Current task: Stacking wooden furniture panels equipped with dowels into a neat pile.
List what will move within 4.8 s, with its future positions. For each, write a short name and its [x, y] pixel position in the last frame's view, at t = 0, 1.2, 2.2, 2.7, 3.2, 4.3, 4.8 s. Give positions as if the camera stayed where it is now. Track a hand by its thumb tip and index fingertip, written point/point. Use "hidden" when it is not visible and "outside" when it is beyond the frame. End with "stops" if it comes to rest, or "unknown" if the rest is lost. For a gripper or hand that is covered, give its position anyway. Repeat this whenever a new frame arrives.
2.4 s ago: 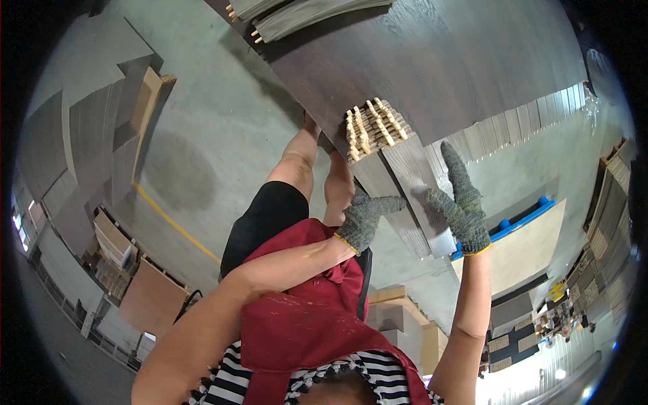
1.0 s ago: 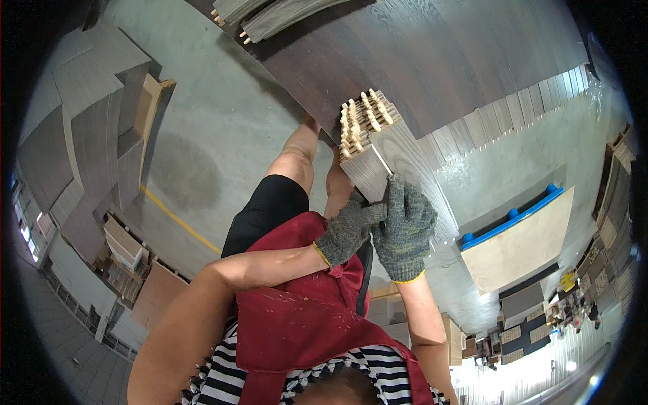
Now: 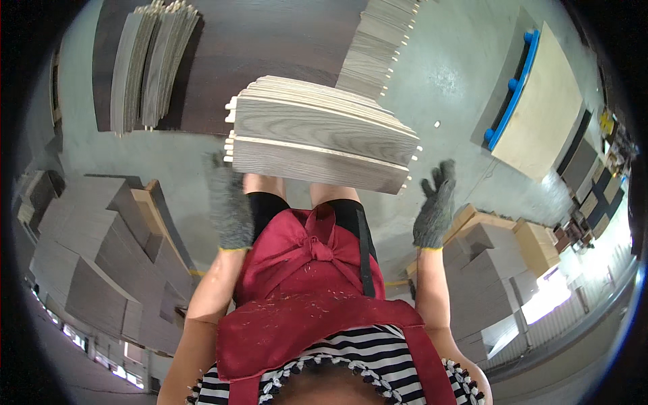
tall stack of grey wood panels with dowels: [319, 137] [314, 137] [310, 140] [288, 137] [305, 142] [306, 147] [311, 150]
left hand: [240, 172]/[231, 150] [203, 99]/[234, 95] [358, 111]/[371, 111] [228, 70]/[253, 51] [215, 81]/[245, 89] [241, 79]/[253, 82] [252, 67]/[264, 81]
right hand: [435, 179]/[446, 162] [424, 131]/[399, 127] [404, 138]/[381, 116] [397, 147]/[390, 135] [407, 121]/[383, 118] [390, 104]/[377, 108] [385, 114]/[378, 104]

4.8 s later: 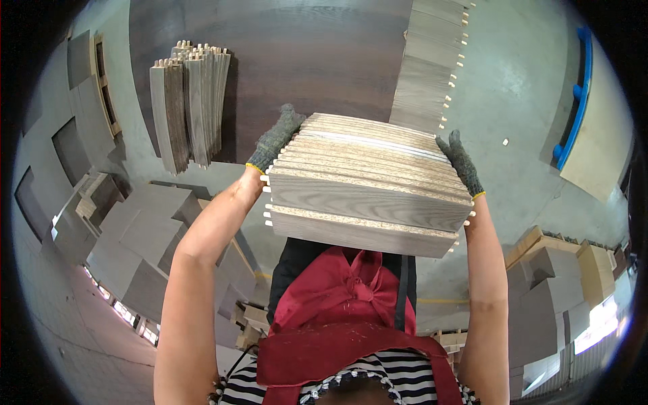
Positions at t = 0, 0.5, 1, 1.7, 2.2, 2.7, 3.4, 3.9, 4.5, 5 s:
left hand: [292, 111]/[310, 120] [297, 111]/[312, 123] [287, 117]/[306, 122] [284, 123]/[301, 128] [288, 147]/[297, 131] [283, 153]/[295, 132] [272, 113]/[295, 127] [295, 123]/[302, 117] [298, 112]/[308, 117] [299, 106]/[312, 119]
right hand: [446, 146]/[439, 132] [441, 150]/[438, 135] [470, 148]/[445, 151] [483, 149]/[449, 158] [473, 159]/[450, 165] [458, 171]/[455, 156] [476, 146]/[453, 155] [438, 143]/[438, 126] [443, 146]/[439, 134] [437, 137]/[440, 118]

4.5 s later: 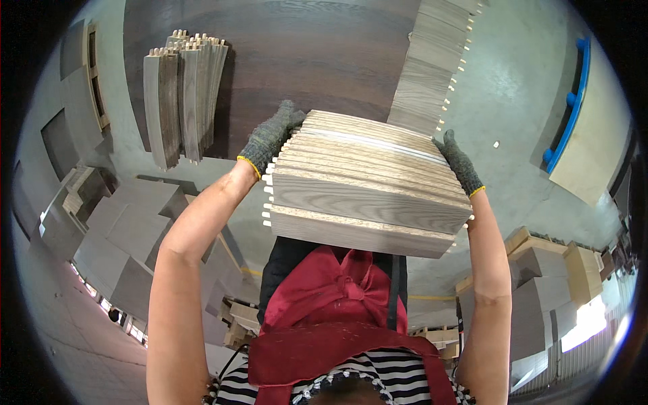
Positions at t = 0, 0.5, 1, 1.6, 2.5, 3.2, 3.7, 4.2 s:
tall stack of grey wood panels with dowels: [368, 186] [366, 188] [365, 187] [364, 187] [367, 194] [340, 197] [342, 184] [346, 184]
left hand: [296, 108]/[304, 113] [297, 102]/[309, 116] [305, 105]/[307, 114] [303, 101]/[306, 111] [263, 141]/[286, 135] [275, 199]/[294, 188] [327, 193]/[340, 181] [295, 185]/[290, 168]
right hand: [438, 147]/[434, 135] [433, 139]/[438, 121] [442, 141]/[443, 124] [434, 140]/[427, 125] [485, 187]/[459, 171] [411, 197]/[408, 149] [303, 178]/[293, 137] [396, 133]/[400, 93]

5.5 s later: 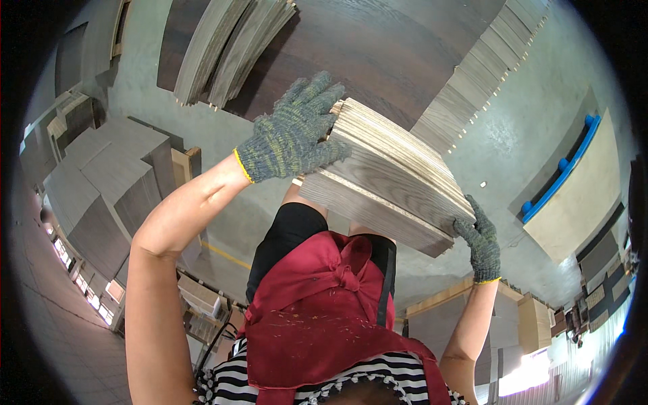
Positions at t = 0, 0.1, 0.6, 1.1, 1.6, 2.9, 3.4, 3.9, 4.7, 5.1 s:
tall stack of grey wood panels with dowels: [383, 177] [383, 177] [383, 178] [383, 176] [382, 171] [384, 172] [385, 177] [385, 177] [394, 188] [390, 182]
left hand: [339, 149]/[342, 111] [338, 150]/[340, 112] [345, 157]/[338, 109] [313, 140]/[322, 109] [339, 193]/[352, 183] [352, 193]/[365, 188] [271, 162]/[282, 156] [440, 187]/[439, 141] [439, 205]/[450, 180] [439, 163]/[444, 160]
right hand: [455, 222]/[465, 199] [455, 222]/[467, 199] [456, 218]/[461, 195] [467, 214]/[478, 186] [353, 145]/[358, 111] [363, 158]/[379, 122] [507, 199]/[510, 173] [397, 259]/[401, 241] [381, 237]/[388, 222] [400, 228]/[399, 211]

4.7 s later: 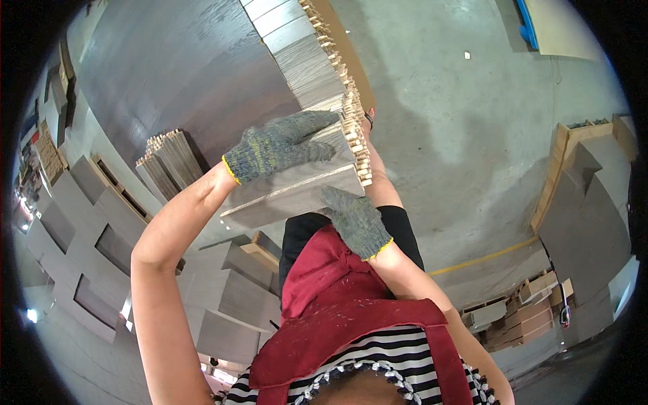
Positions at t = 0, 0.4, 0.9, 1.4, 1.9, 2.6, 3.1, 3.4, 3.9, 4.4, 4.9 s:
tall stack of grey wood panels with dowels: [302, 170] [301, 167] [304, 166] [296, 168] [280, 161] stops
left hand: [325, 150]/[330, 116] [306, 118]/[321, 105] [319, 120]/[330, 110] [314, 109]/[327, 98] [194, 148]/[196, 132] [220, 215]/[224, 210] [212, 199]/[214, 194] [225, 198]/[220, 192] [237, 199]/[229, 190] [217, 199]/[218, 192] [279, 174]/[277, 166]
right hand: [328, 213]/[322, 197] [357, 187]/[351, 172] [388, 111]/[348, 107] [383, 126]/[350, 125] [426, 153]/[405, 155] [507, 123]/[501, 122] [172, 133]/[168, 105] [166, 144]/[176, 130] [178, 131]/[184, 127] [181, 124]/[186, 110] [244, 216]/[248, 192]

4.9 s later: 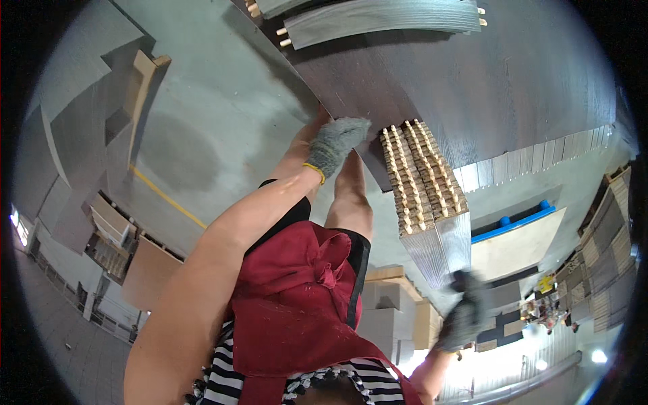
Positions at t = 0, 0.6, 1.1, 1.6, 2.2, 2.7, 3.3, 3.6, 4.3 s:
left hand: [356, 133]/[364, 125] [384, 132]/[390, 126] [387, 138]/[389, 130] [386, 143]/[387, 133] [387, 151]/[389, 135] [386, 159]/[393, 144] [384, 166]/[395, 150] [388, 169]/[396, 151] [393, 178]/[399, 151]
right hand: [465, 290]/[470, 271] [349, 266]/[349, 246] [350, 261]/[349, 242] [350, 257]/[349, 239] stops

